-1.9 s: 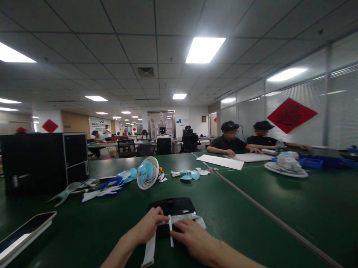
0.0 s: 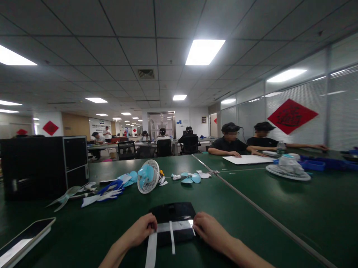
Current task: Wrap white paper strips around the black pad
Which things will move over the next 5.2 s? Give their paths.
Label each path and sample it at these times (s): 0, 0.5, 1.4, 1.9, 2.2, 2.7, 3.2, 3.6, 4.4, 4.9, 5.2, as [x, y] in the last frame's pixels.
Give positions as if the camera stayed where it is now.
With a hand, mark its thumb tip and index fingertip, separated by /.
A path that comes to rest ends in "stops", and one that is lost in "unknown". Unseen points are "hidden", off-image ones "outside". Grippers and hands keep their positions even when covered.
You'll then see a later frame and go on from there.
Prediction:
black pad: [173, 221] [173, 222] [173, 221] [210, 207] [239, 209] [248, 216] stops
joined white paper strips: [172, 226] [173, 226] [173, 227] [204, 202] [232, 203] [240, 211] [241, 212] [242, 212] [234, 202] [218, 175] [213, 189]
left hand: [150, 232]/[157, 231] [153, 230]/[152, 228] [142, 211]/[139, 218] [139, 218]/[139, 222] [136, 219]/[135, 223] [130, 217]/[130, 222] stops
right hand: [194, 225]/[193, 230] [179, 214]/[176, 204] [173, 210]/[172, 206] [213, 193]/[213, 195] [245, 197]/[246, 201] [254, 204]/[256, 209] [251, 199]/[256, 205] [255, 220]/[264, 230] [251, 207]/[247, 204] [222, 182]/[216, 178] [214, 196]/[211, 196]

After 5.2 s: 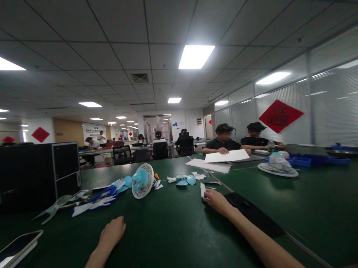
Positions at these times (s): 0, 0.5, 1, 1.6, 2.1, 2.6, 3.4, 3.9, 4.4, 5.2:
black pad: [242, 214] [240, 214] [242, 214] [199, 222] [173, 244] [172, 243] [169, 240] stops
joined white paper strips: [205, 190] [205, 192] [205, 192] [205, 192] [205, 192] [205, 192] [205, 189] [208, 181] [183, 179] [164, 212]
left hand: [123, 224]/[124, 227] [123, 225]/[124, 227] [124, 224]/[123, 227] [134, 218]/[133, 222] [154, 235]/[153, 216] [152, 246]/[153, 222] [149, 241]/[150, 218] [149, 238]/[150, 217] [136, 202]/[137, 197] [148, 213]/[149, 217]
right hand: [208, 197]/[205, 196] [240, 199]/[242, 200] [250, 199]/[249, 199] [198, 203]/[196, 201] [173, 224]/[169, 219] [191, 236]/[185, 215] [201, 200]/[201, 196] [212, 191]/[210, 193] [200, 185]/[198, 186] [187, 207]/[186, 210]

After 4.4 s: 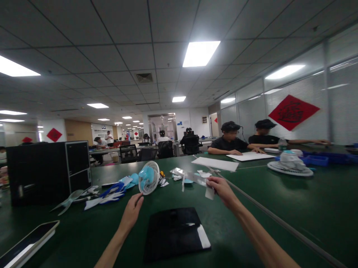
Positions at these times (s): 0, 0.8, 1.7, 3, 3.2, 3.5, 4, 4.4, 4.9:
joined white paper strips: [189, 176] [171, 206] [174, 234] stops
left hand: [143, 197]/[144, 193] [155, 208]/[156, 211] [156, 240]/[155, 241] [163, 241]/[174, 242] [164, 240]/[175, 242] [163, 240]/[174, 243] [162, 239]/[176, 241] [160, 240]/[172, 241] [154, 242]/[160, 240]
right hand: [207, 182]/[204, 184] [193, 203]/[193, 207] [200, 228]/[197, 228] [185, 247]/[176, 250] [185, 255]/[176, 260] [186, 263]/[174, 267] [182, 257]/[172, 245] [188, 237]/[187, 245] [199, 234]/[197, 237]

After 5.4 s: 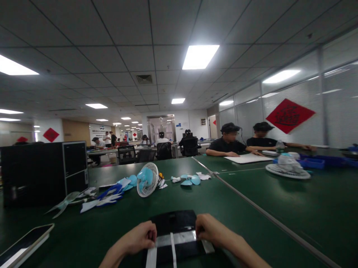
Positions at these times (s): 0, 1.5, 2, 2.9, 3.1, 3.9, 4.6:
black pad: [175, 234] [178, 236] [224, 212] [257, 227] stops
joined white paper strips: [173, 238] [175, 237] [217, 206] [243, 216] [243, 216] [235, 202] [210, 191]
left hand: [151, 248]/[155, 242] [134, 225]/[135, 224] [135, 226]/[136, 225] stops
right hand: [199, 238]/[196, 239] [175, 217]/[174, 214] [227, 197]/[228, 200] [263, 219]/[271, 230] [265, 234]/[271, 240] [251, 211]/[249, 213] [211, 199]/[210, 199]

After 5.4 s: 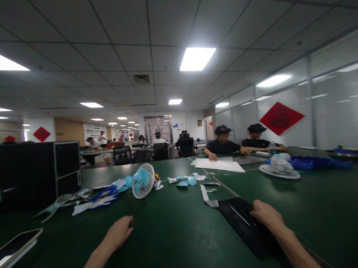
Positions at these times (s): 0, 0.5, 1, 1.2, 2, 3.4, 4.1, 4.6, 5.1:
black pad: [251, 226] [246, 206] [191, 230] [176, 236] [172, 233] stops
joined white paper strips: [207, 194] [207, 194] [207, 194] [207, 194] [206, 191] [198, 174] [167, 211] [172, 234] [171, 233]
left hand: [131, 229]/[132, 228] [130, 229]/[132, 228] [134, 226]/[134, 225] [144, 226]/[144, 216] [151, 260]/[151, 219] [151, 253]/[150, 218] [150, 210]/[152, 215] [156, 238]/[150, 243] [154, 235]/[150, 240]
right hand: [254, 210]/[255, 212] [254, 192]/[255, 197] [190, 213]/[188, 210] [174, 217]/[172, 213] [204, 202]/[206, 198] [206, 180]/[204, 185] [190, 213]/[191, 215] [197, 228]/[195, 228] [195, 228]/[193, 227]

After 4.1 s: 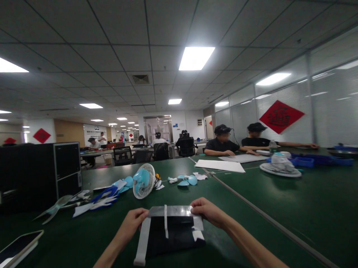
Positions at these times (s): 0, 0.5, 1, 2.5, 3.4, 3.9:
joined white paper strips: [168, 211] [173, 234] stops
left hand: [151, 210]/[153, 216] [157, 238]/[151, 244] [156, 236]/[152, 241] [155, 240]/[173, 234] stops
right hand: [191, 213]/[192, 215] [198, 228]/[197, 228] [196, 228]/[194, 227] [183, 237]/[172, 242] [183, 263]/[170, 258] [181, 254]/[170, 235]

